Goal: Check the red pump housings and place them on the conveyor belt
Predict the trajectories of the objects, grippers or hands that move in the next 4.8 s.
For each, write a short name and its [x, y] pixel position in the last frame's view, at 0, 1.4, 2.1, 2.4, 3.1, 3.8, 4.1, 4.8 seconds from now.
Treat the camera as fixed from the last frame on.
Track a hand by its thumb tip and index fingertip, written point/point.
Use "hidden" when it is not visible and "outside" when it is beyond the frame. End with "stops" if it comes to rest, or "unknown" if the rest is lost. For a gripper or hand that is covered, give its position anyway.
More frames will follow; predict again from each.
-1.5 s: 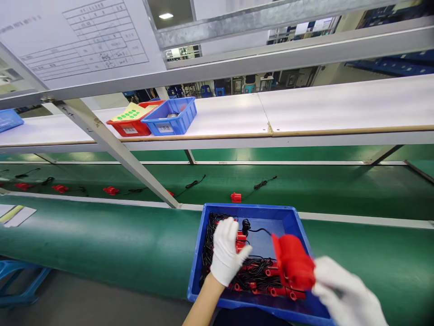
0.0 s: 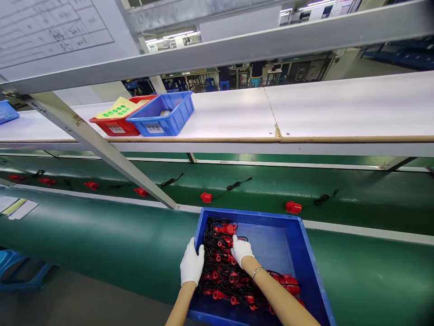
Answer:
red pump housing with black cord: [231, 243] [249, 295] [327, 240] [354, 222] [314, 206] [287, 208] stops
red pump housing with black cord: [228, 229] [228, 229] [228, 229] [228, 229] [228, 229] [230, 230] [252, 232] [256, 258]
left hand: [200, 245]/[194, 238] [228, 265]/[249, 273] [233, 259]/[223, 237] [202, 238]/[195, 230] [200, 237]/[196, 234] [199, 239]/[197, 235] [207, 237]/[206, 230] [236, 257]/[249, 248]
right hand: [229, 246]/[232, 240] [257, 324]/[257, 287] unknown

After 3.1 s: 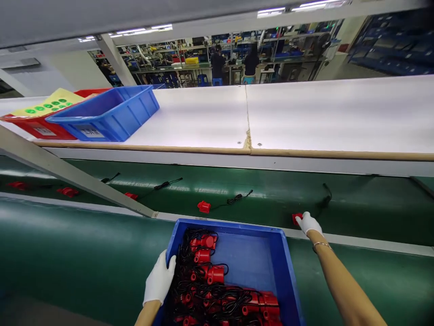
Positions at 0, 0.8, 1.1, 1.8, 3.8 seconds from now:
red pump housing with black cord: [298, 219] [267, 227] stops
red pump housing with black cord: [206, 242] [209, 245] [230, 251] [218, 306] [404, 205]
left hand: [172, 256]/[169, 252] [170, 260]/[169, 254] [176, 260]/[177, 249] [188, 312]/[212, 290] [175, 252]/[170, 246]
right hand: [298, 215]/[304, 217] [207, 247]/[212, 241] [228, 252]/[231, 261] unknown

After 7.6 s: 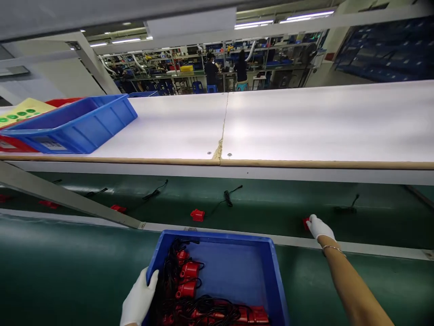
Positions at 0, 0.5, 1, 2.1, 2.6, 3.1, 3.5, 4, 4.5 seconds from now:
red pump housing with black cord: [309, 223] [222, 247] stops
red pump housing with black cord: [190, 270] [190, 270] [196, 274] outside outside [433, 224] [323, 225] [210, 241] [210, 241]
red pump housing with black cord: [186, 289] [186, 289] [186, 289] [186, 289] [186, 289] [186, 289] [186, 289] [186, 289] [177, 291]
left hand: [155, 270]/[153, 268] [154, 274]/[153, 273] [152, 284]/[154, 269] outside/[185, 324] [166, 288]/[145, 270] [155, 270]/[153, 268] [156, 269]/[153, 268] [155, 274]/[153, 272] [152, 278]/[153, 274]
right hand: [307, 219]/[312, 221] [196, 268]/[200, 265] [191, 272]/[196, 272] outside outside [422, 211]/[432, 215] [318, 220]/[324, 222] [258, 266]/[257, 266] [171, 298]/[178, 286]

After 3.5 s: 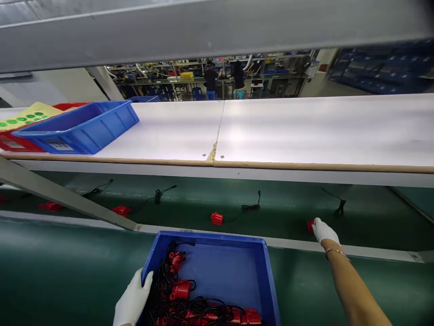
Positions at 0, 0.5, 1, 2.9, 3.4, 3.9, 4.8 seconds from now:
red pump housing with black cord: [312, 225] [204, 239] stops
red pump housing with black cord: [180, 290] [180, 290] [171, 293] outside outside [397, 213] [280, 234]
left hand: [150, 270]/[148, 269] [150, 275]/[148, 274] [146, 279]/[148, 276] outside outside/[206, 297] [158, 270]/[145, 257] [156, 275]/[145, 261]
right hand: [309, 222]/[314, 224] [250, 266]/[250, 266] [165, 300]/[173, 288] unknown

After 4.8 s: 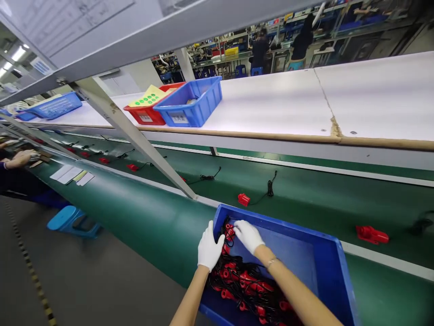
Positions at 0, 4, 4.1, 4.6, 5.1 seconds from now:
red pump housing with black cord: [230, 233] outside outside [391, 226] [338, 232]
left hand: [221, 235]/[210, 222] [215, 239]/[208, 230] [215, 238]/[208, 229] [216, 241]/[208, 231] [215, 243]/[208, 233]
right hand: [236, 228]/[238, 225] outside outside [340, 212]/[340, 215] [220, 248]/[223, 246]

